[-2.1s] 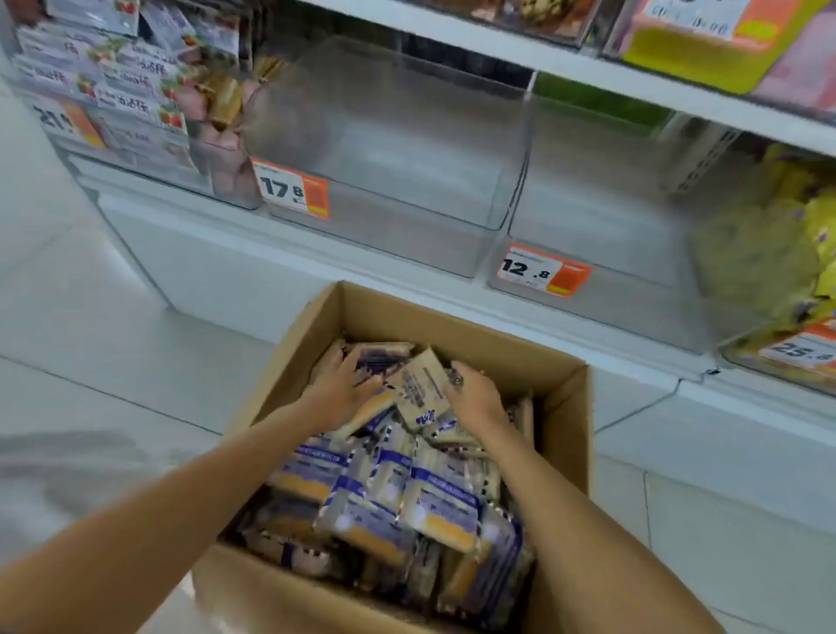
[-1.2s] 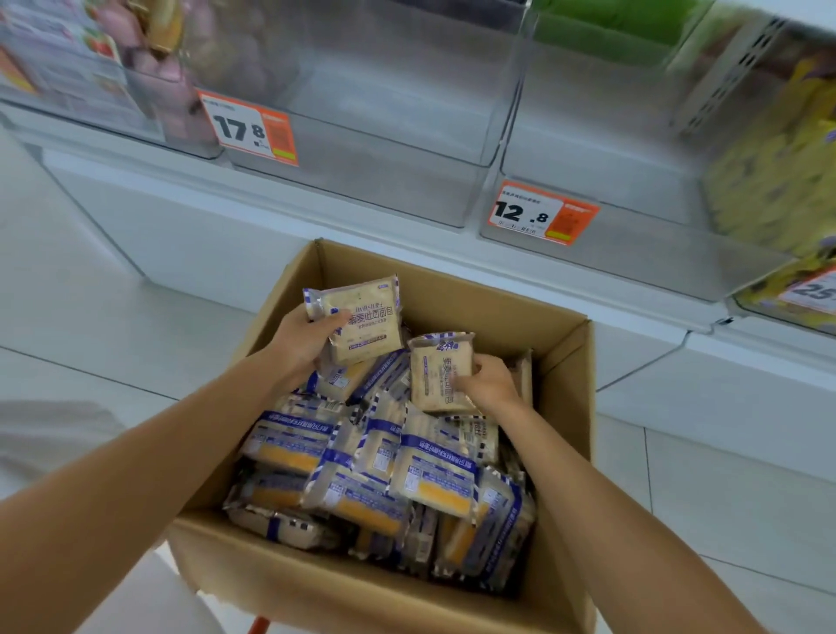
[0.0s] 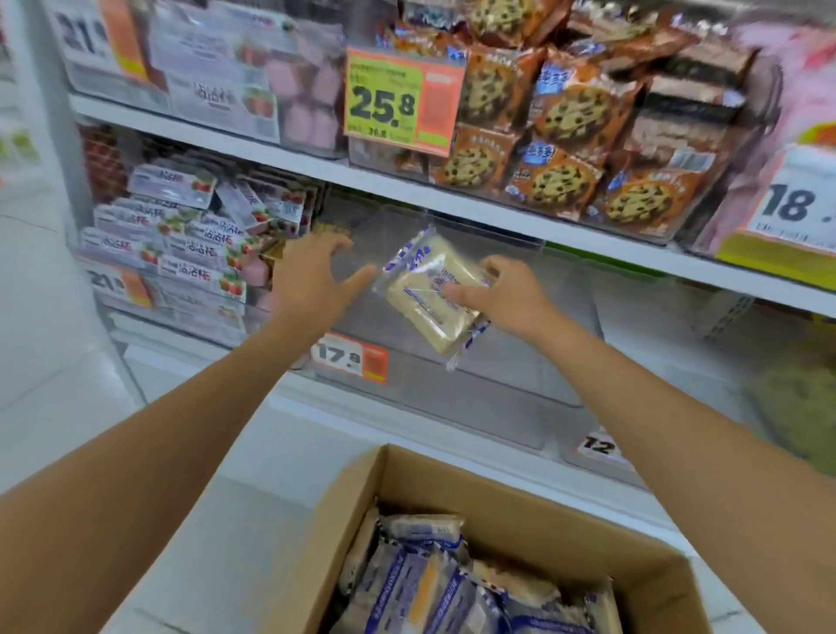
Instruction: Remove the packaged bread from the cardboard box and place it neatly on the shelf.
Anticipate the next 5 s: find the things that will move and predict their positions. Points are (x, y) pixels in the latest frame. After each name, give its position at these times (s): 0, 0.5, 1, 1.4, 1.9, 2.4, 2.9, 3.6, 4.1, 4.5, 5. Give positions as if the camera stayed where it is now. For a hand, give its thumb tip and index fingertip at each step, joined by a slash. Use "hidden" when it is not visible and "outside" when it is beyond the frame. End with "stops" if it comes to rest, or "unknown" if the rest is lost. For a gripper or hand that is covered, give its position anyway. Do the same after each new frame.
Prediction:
wrapped bread packet: (434, 298) (411, 283) (411, 272) (411, 274) (418, 278) (418, 278) (418, 278) (418, 278) (418, 278) (418, 278) hidden
wrapped bread packet: hidden hidden hidden hidden hidden (508, 594) (495, 581) (433, 568) (487, 556) (452, 406) (420, 254)
wrapped bread packet: hidden hidden hidden hidden hidden hidden hidden (534, 601) (539, 612) (488, 465) (437, 282)
left hand: (374, 266)/(348, 249) (360, 270)/(342, 243) (360, 273)/(344, 245) (360, 275)/(345, 252) (400, 365)/(391, 331) (450, 587)/(436, 556) (480, 571)/(477, 549) (427, 553)/(431, 548) (510, 562)/(504, 558) (463, 404)/(452, 426) (346, 264)/(330, 253)
right hand: (440, 293)/(472, 292) (411, 283)/(427, 245) (404, 296)/(417, 241) (410, 297)/(414, 240) (481, 371)/(477, 371) (524, 608)/(511, 584) (528, 590)/(510, 563) (550, 613)/(535, 599) (532, 543)/(515, 529) (476, 473)/(486, 427) (432, 296)/(449, 283)

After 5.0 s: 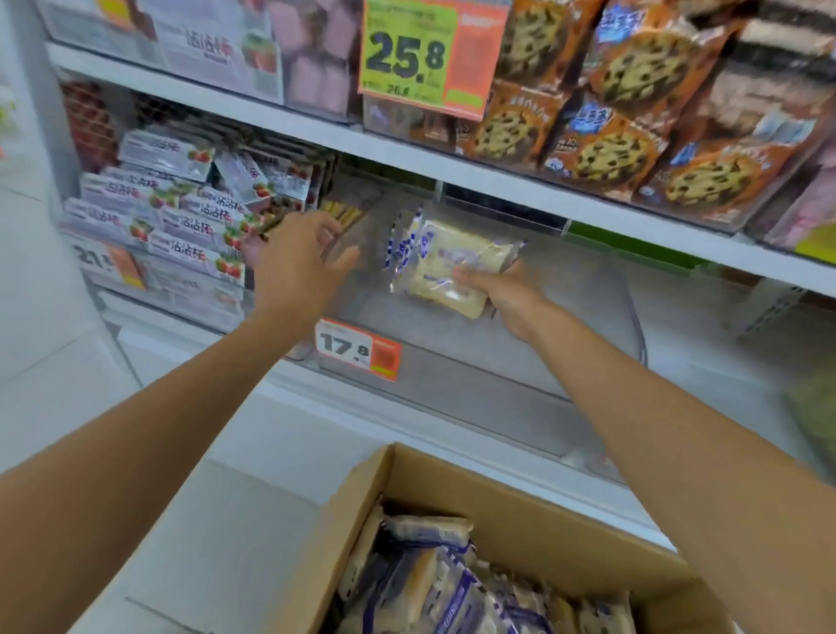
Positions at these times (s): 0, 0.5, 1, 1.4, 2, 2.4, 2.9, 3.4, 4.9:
wrapped bread packet: (456, 269) (418, 275) (422, 277) (422, 277) (422, 277) (422, 277) (422, 277) (422, 277) hidden
wrapped bread packet: outside outside outside outside outside (495, 598) (449, 588) (448, 566) (409, 241)
wrapped bread packet: hidden hidden hidden hidden hidden hidden outside outside (438, 274)
left hand: (355, 246)/(338, 234) (356, 260)/(343, 238) (383, 298)/(378, 278) (451, 580)/(444, 560) (518, 614)/(500, 549) (483, 581)/(474, 574) (438, 576)/(431, 558) (436, 557)/(430, 541) (350, 258)/(330, 246)
right hand: (449, 285)/(468, 271) (426, 296)/(456, 271) (500, 334)/(497, 314) outside/(549, 616) outside/(576, 593) outside outside outside/(558, 629) (442, 273)/(465, 245)

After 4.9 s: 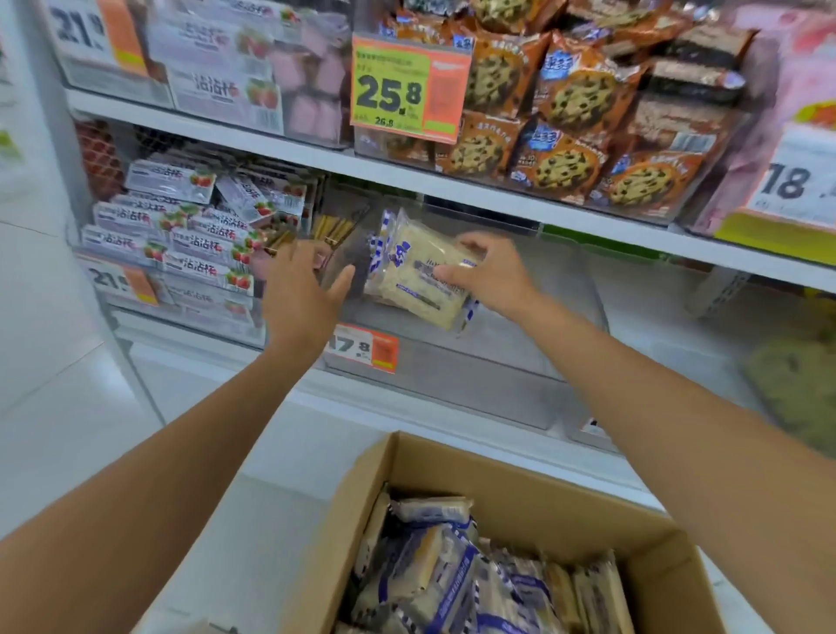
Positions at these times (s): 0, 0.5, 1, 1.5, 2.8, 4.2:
wrapped bread packet: (426, 276) (394, 292) (402, 293) (412, 300) (412, 300) hidden
wrapped bread packet: hidden hidden hidden (431, 578) (432, 540) (396, 279)
wrapped bread packet: outside outside outside outside outside (392, 308)
left hand: (348, 266)/(329, 256) (338, 276)/(329, 261) (351, 276)/(325, 256) (451, 526)/(439, 514) (433, 538)/(428, 529) (347, 308)/(336, 270)
right hand: (430, 274)/(448, 249) (408, 306)/(419, 262) (404, 305)/(425, 264) (536, 597)/(533, 568) (520, 633)/(517, 625) (395, 332)/(402, 270)

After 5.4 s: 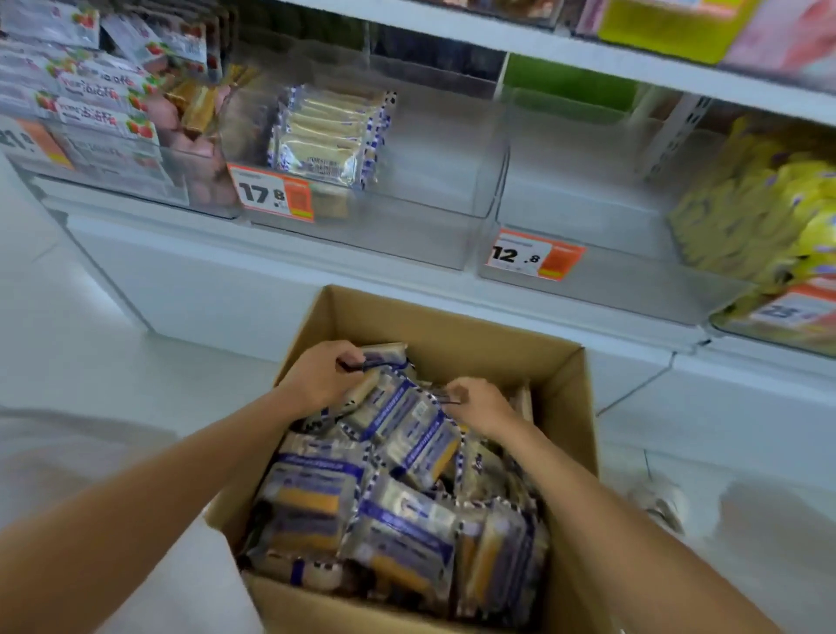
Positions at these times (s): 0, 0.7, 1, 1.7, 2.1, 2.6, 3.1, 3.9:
wrapped bread packet: (425, 442) (401, 372) (395, 370) (385, 396) (347, 352) (382, 360) (350, 301) (314, 237)
wrapped bread packet: (383, 407) (383, 407) (383, 407) (388, 410) (390, 411) (407, 352) (394, 337) (329, 283)
left hand: (363, 374)/(363, 365) (394, 371)/(397, 363) (389, 360)/(398, 357) (385, 384)/(387, 380) (336, 350)/(339, 343) (387, 329)/(403, 350) (371, 345)/(378, 322) (338, 261)/(354, 269)
right hand: (440, 408)/(443, 393) (438, 351)/(422, 356) (426, 371)/(424, 361) (415, 367)/(411, 342) (403, 419)/(424, 389) (415, 367)/(419, 346) (411, 334)/(428, 317) (331, 247)/(336, 199)

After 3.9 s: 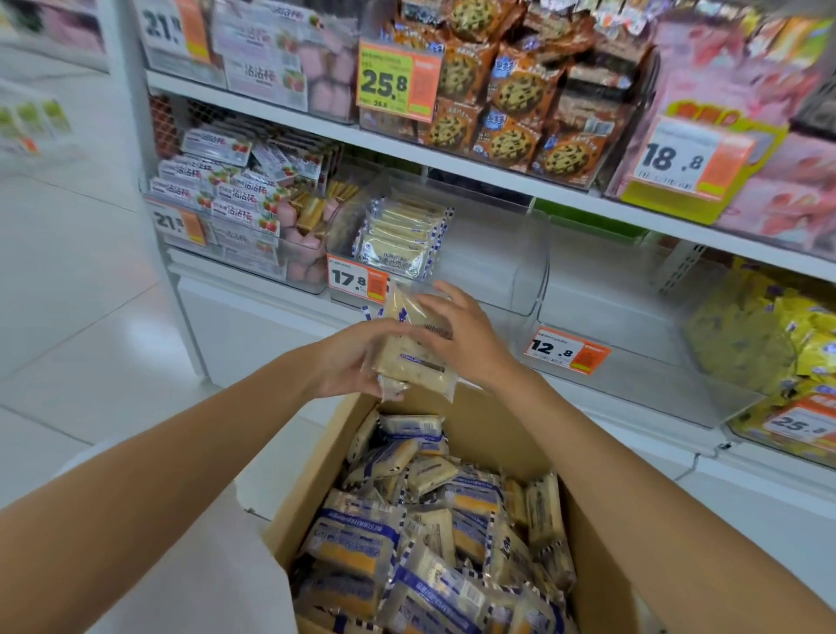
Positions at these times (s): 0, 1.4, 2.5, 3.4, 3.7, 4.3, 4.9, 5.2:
wrapped bread packet: (402, 320) (390, 244) (390, 252) hidden hidden hidden hidden hidden
wrapped bread packet: (418, 358) (383, 266) (383, 271) (383, 271) (383, 271) (383, 271) (383, 271) hidden
wrapped bread packet: hidden hidden (472, 488) (489, 470) (482, 449) (410, 433) (437, 373) (390, 275)
wrapped bread packet: hidden hidden (441, 528) (441, 528) (441, 528) (452, 506) (458, 408) (417, 304)
left hand: (420, 341)/(428, 347) (366, 248)/(369, 239) (410, 461)/(409, 455) (432, 451)/(429, 428) (468, 429)/(461, 443) (400, 421)/(404, 422) (454, 388)/(432, 379) (414, 286)/(389, 276)
right hand: (411, 328)/(416, 292) (395, 259)/(404, 240) (479, 489)/(481, 474) (493, 457)/(488, 465) (497, 417)/(487, 424) (463, 500)/(466, 492) (466, 414)/(498, 347) (418, 317)/(436, 258)

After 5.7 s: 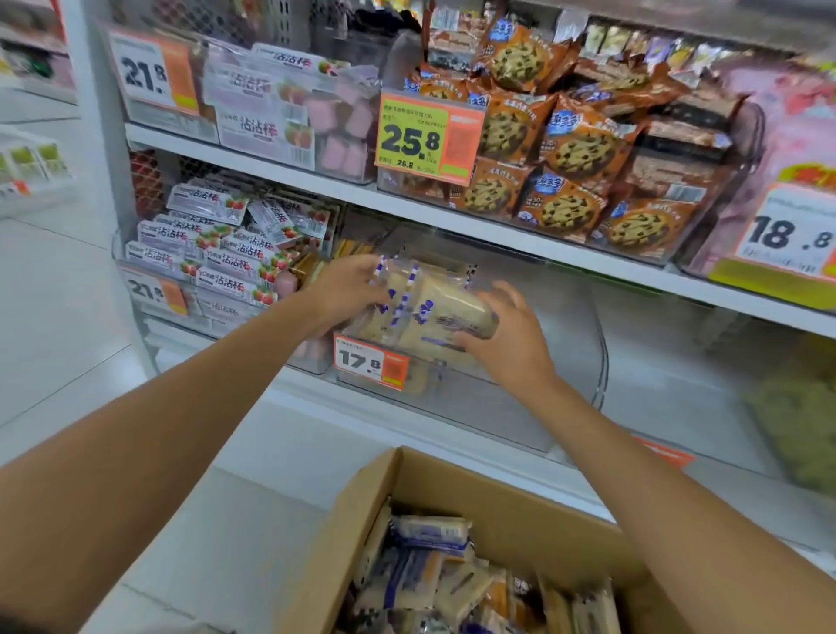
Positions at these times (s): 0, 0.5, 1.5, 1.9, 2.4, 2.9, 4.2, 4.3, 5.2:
wrapped bread packet: (398, 298) (413, 334) (403, 335) (400, 336) (398, 336) (398, 345) (398, 345) (398, 345) hidden
wrapped bread packet: (448, 320) (506, 334) (500, 304) (502, 302) (500, 301) (509, 308) (509, 308) (509, 308) hidden
wrapped bread packet: hidden hidden hidden hidden hidden hidden (476, 580) (490, 569) (453, 304)
wrapped bread packet: hidden hidden hidden hidden hidden hidden outside (520, 625) (512, 317)
left hand: (384, 301)/(393, 290) (362, 318)/(391, 306) (444, 318)/(432, 287) (443, 317)/(432, 288) (444, 317)/(431, 289) (484, 463)/(485, 426) (477, 588)/(470, 562) (509, 592)/(500, 570) (442, 316)/(450, 288)
right hand: (453, 336)/(472, 298) (518, 350)/(539, 331) (514, 310)/(521, 287) (516, 292)/(519, 282) (497, 321)/(500, 301) (567, 507)/(559, 504) outside/(532, 629) (514, 608)/(517, 586) (522, 344)/(544, 314)

